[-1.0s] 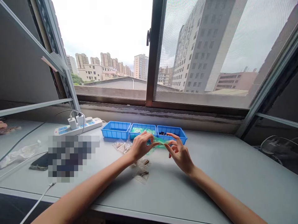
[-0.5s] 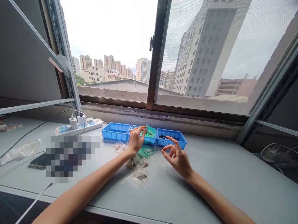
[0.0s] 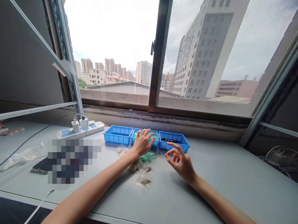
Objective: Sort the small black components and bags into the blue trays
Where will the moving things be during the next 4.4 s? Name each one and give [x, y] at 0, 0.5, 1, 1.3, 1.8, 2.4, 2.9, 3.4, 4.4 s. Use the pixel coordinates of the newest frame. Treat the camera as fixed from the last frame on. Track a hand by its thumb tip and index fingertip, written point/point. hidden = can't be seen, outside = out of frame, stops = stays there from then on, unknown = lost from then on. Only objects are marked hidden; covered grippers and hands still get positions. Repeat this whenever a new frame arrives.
pale green plastic bag: [149, 156] [149, 156] [159, 155] [166, 148] [164, 152] [139, 132] [140, 135] [140, 138] [140, 138]
green zip bag: hidden hidden hidden hidden hidden [145, 156] [145, 156] [150, 159] [157, 156]
left hand: [154, 138]/[154, 134] [156, 151]/[149, 154] [157, 150]/[154, 158] [160, 145]/[163, 151] [162, 151]/[161, 151] [139, 132]/[138, 128] [147, 137]/[144, 140] [155, 160]/[151, 154] [164, 161]/[162, 149]
right hand: [167, 154]/[167, 144] [169, 154]/[167, 145] [165, 156]/[164, 148] [165, 152]/[167, 146] [169, 152]/[169, 154] [169, 157]/[165, 149] [169, 157]/[164, 152] [169, 160]/[165, 156] [160, 165]/[162, 155]

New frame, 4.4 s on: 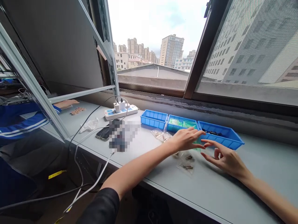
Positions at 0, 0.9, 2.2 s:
green zip bag: [197, 142] [191, 141] [174, 142]
left hand: [206, 149]/[203, 136] [182, 168]/[183, 162] [167, 154]/[165, 138]
right hand: [201, 152]/[201, 142] [189, 141]/[190, 141] [183, 149]/[173, 142]

